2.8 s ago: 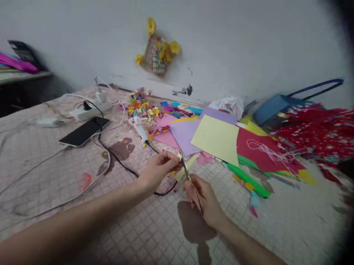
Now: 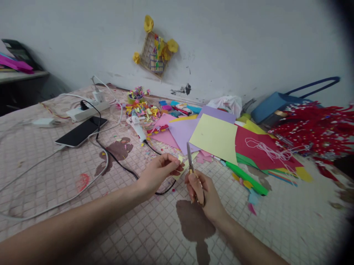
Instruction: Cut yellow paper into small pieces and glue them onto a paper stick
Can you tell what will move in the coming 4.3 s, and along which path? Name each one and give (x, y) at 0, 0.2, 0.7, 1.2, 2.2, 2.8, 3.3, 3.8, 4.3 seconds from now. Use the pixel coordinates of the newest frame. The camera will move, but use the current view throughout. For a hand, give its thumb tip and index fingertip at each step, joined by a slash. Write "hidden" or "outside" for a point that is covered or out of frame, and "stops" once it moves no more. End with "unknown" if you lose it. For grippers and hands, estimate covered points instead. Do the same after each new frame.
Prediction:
gold-handled scissors: (192, 171) (200, 166) (198, 168) (197, 169) (189, 176) stops
small yellow paper piece: (181, 163) (186, 169) (188, 176) (186, 177) (176, 154) stops
left hand: (182, 161)/(179, 166) (188, 172)/(183, 175) (189, 178)/(191, 175) (189, 179)/(186, 175) (178, 155)/(174, 157) stops
right hand: (189, 174)/(188, 186) (193, 171)/(192, 178) (192, 174)/(197, 182) (188, 176)/(188, 180) (185, 178)/(189, 190) (185, 180)/(192, 192) (184, 180)/(190, 191) (185, 179)/(192, 191) (187, 179)/(188, 191)

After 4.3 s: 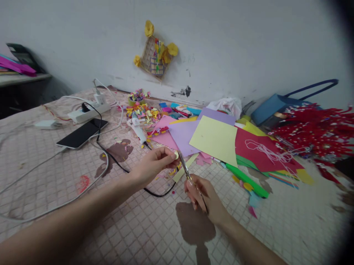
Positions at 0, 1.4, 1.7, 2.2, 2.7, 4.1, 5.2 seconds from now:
small yellow paper piece: (176, 155) (176, 156) (176, 155) (177, 155) (177, 156) (181, 164) (177, 156)
left hand: (179, 156)/(174, 160) (178, 156)/(175, 160) (178, 157)/(176, 160) (177, 157)/(175, 160) (177, 157)/(175, 160) (182, 164)/(178, 168) (178, 157)/(175, 161)
right hand: (187, 181)/(188, 193) (184, 181)/(186, 193) (184, 181)/(187, 193) (184, 181)/(188, 194) (183, 181)/(188, 194) (190, 175)/(188, 187) (186, 179)/(193, 191)

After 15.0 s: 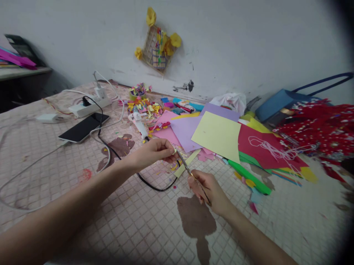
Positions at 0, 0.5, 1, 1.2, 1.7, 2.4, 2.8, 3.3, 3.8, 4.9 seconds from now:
gold-handled scissors: (191, 174) (191, 174) (191, 173) (191, 174) (193, 176) (192, 176) (193, 176) (193, 176) (193, 175) (209, 158)
small yellow paper piece: (175, 151) (175, 150) (174, 149) (174, 150) (173, 153) (172, 153) (172, 153) (172, 153) (172, 153) (180, 159)
left hand: (177, 152)/(174, 154) (176, 150)/(174, 153) (176, 150)/(173, 152) (176, 150)/(173, 152) (176, 152)/(171, 154) (175, 152)/(171, 154) (175, 152)/(170, 154) (174, 152)/(170, 154) (174, 152)/(170, 154) (182, 159)/(177, 161)
right hand: (187, 177)/(195, 190) (187, 177)/(194, 190) (187, 177)/(194, 189) (187, 179)/(191, 189) (191, 179)/(198, 191) (189, 179)/(199, 191) (190, 179)/(198, 191) (190, 180)/(199, 192) (193, 177)/(195, 190) (199, 166)/(193, 164)

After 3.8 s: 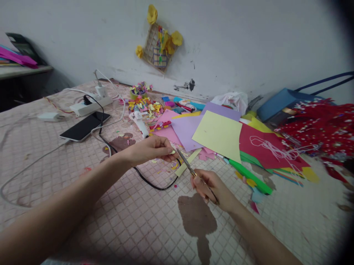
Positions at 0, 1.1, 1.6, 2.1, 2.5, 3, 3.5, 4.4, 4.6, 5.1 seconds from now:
gold-handled scissors: (194, 174) (211, 157) (211, 157) (211, 157) (208, 160) (208, 158) (212, 151) (207, 162) (200, 167) (194, 174)
small yellow paper piece: (173, 152) (181, 158) (187, 167) (188, 175) (186, 169) (186, 166) (185, 162) (189, 170) (187, 162) (182, 152)
left hand: (176, 151)/(172, 153) (183, 158)/(178, 160) (189, 169)/(185, 170) (192, 176)/(186, 176) (189, 167)/(183, 168) (188, 165)/(182, 166) (186, 161)/(180, 163) (192, 171)/(186, 173) (188, 160)/(183, 163) (183, 153)/(180, 156)
right hand: (194, 176)/(196, 189) (200, 165)/(194, 163) (190, 172)/(187, 174) (189, 179)/(191, 182) (209, 165)/(215, 163) (210, 163)/(215, 162) (211, 158)/(211, 156) (197, 168)/(196, 176) (198, 170)/(194, 183) (190, 177)/(194, 191)

